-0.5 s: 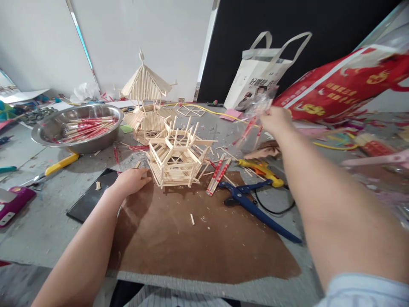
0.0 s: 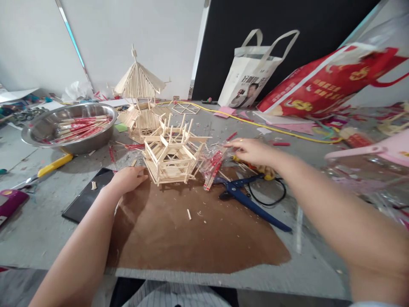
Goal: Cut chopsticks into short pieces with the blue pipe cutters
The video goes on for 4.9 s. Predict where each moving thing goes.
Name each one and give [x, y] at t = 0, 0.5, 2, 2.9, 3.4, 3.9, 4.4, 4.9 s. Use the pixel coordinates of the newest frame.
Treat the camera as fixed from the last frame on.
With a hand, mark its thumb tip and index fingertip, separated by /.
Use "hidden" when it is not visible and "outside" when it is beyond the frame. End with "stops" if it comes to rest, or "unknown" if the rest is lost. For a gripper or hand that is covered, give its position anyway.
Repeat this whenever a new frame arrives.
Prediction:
yellow hot glue gun: [263, 170] [263, 170] [254, 165] [286, 144] [244, 133] [234, 134] [263, 155] [255, 159]
brown pleated paper fan: [246, 152] [252, 151] [243, 165] stops
right hand: [232, 154]/[223, 149] [255, 163]/[256, 165] [254, 169]/[257, 170] [275, 154]/[276, 148] [241, 143]/[241, 139] [232, 142]/[232, 141] [256, 159]/[259, 159] [255, 162]/[259, 156]

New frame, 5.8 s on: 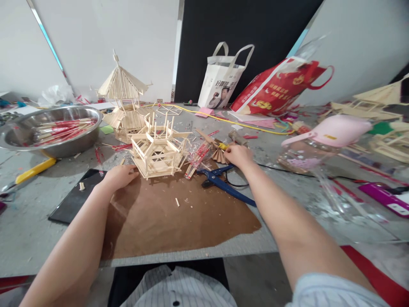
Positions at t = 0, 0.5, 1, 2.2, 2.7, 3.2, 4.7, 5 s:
yellow hot glue gun: [224, 148] [224, 148] [224, 147] [234, 155] stops
left hand: [138, 173]/[136, 169] [138, 173]/[136, 168] [137, 173]/[136, 169] [154, 184]/[153, 185] [151, 178]/[151, 173] [149, 174]/[150, 168] [138, 138]/[137, 135] [129, 140]/[126, 137]
right hand: [224, 154]/[226, 154] [222, 153]/[225, 155] [222, 153]/[224, 155] [192, 170]/[192, 160] [193, 169]/[192, 159] [197, 166]/[196, 164] [201, 163]/[197, 163] [196, 172]/[193, 172]

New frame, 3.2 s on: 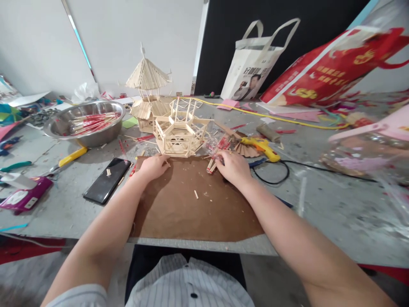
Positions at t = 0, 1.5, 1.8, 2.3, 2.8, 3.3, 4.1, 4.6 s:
clear plastic packaging bag: [217, 145] [217, 145] [217, 145] [198, 164] [192, 172] [187, 174] [186, 168] [141, 142]
bundle of red-wrapped chopsticks: [216, 156] [216, 156] [216, 156] [210, 159] [202, 163] [204, 164] [234, 150] [275, 137]
left hand: [168, 164]/[169, 158] [157, 130]/[156, 127] [148, 131]/[146, 129] [177, 157]/[180, 152] [187, 174]/[184, 168] [185, 165]/[186, 167] [179, 159]/[170, 166] [123, 134]/[123, 143]
right hand: [218, 159]/[217, 157] [224, 155]/[219, 155] [219, 163]/[215, 163] [201, 180]/[198, 181] [189, 201]/[182, 194] [199, 177]/[193, 172] [227, 151]/[220, 152] [296, 132]/[286, 133]

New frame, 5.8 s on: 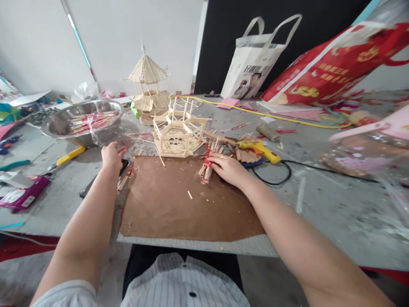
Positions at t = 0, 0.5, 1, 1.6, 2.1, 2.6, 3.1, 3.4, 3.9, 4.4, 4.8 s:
hexagonal chopstick frame model: [180, 132] [180, 132] [180, 132] [180, 132] [180, 132] [178, 133] [177, 134] [173, 134] [170, 135] [170, 134] [170, 132]
clear plastic packaging bag: hidden [100, 124] [191, 220] [246, 265] [200, 257] hidden hidden hidden hidden hidden hidden
right hand: [212, 163]/[205, 160] [212, 164]/[206, 161] [211, 164]/[206, 161] [215, 165]/[205, 161] outside/[217, 276] [202, 176]/[199, 175] [188, 153]/[187, 150] [185, 150]/[186, 151] [189, 143]/[187, 144] [189, 142]/[190, 138] [204, 159]/[202, 157]

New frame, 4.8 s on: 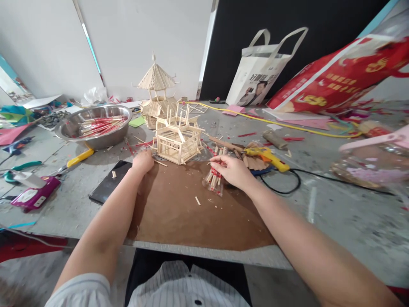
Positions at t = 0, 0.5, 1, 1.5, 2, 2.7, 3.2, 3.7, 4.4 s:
single bare wooden chopstick: hidden hidden hidden [149, 139] [144, 137] [202, 186] [216, 168] [221, 164] [202, 162]
left hand: [151, 158]/[152, 157] [147, 148]/[151, 145] [147, 146]/[147, 148] [144, 146]/[144, 146] [136, 137]/[136, 137] [213, 184]/[211, 191] [202, 185]/[194, 196] [199, 187]/[190, 197] [185, 174]/[183, 183]
right hand: [212, 165]/[210, 163] [216, 168]/[213, 168] [218, 167]/[214, 169] [217, 168]/[213, 171] [217, 169]/[212, 170] [205, 175]/[198, 172] [224, 157]/[221, 161] [231, 154]/[227, 156] [222, 169]/[217, 169]

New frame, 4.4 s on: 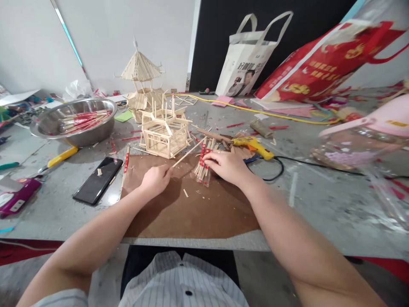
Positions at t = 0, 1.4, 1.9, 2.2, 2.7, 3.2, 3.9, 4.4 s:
chopstick pair in red-printed sleeve: [202, 157] [184, 154] [190, 169] [194, 152] [182, 179] [180, 183] [180, 182] [176, 193]
left hand: [172, 168]/[170, 177] [187, 178]/[188, 180] [185, 181]/[180, 188] [157, 155]/[174, 157] [171, 160]/[174, 167] [179, 167]/[181, 175] [184, 172]/[185, 182] [191, 179]/[186, 192]
right hand: [207, 160]/[203, 161] [186, 180]/[179, 162] [202, 158]/[195, 152] [203, 160]/[197, 156] [179, 184]/[183, 189] [175, 186]/[178, 191] [176, 183]/[175, 190] [197, 156]/[193, 162]

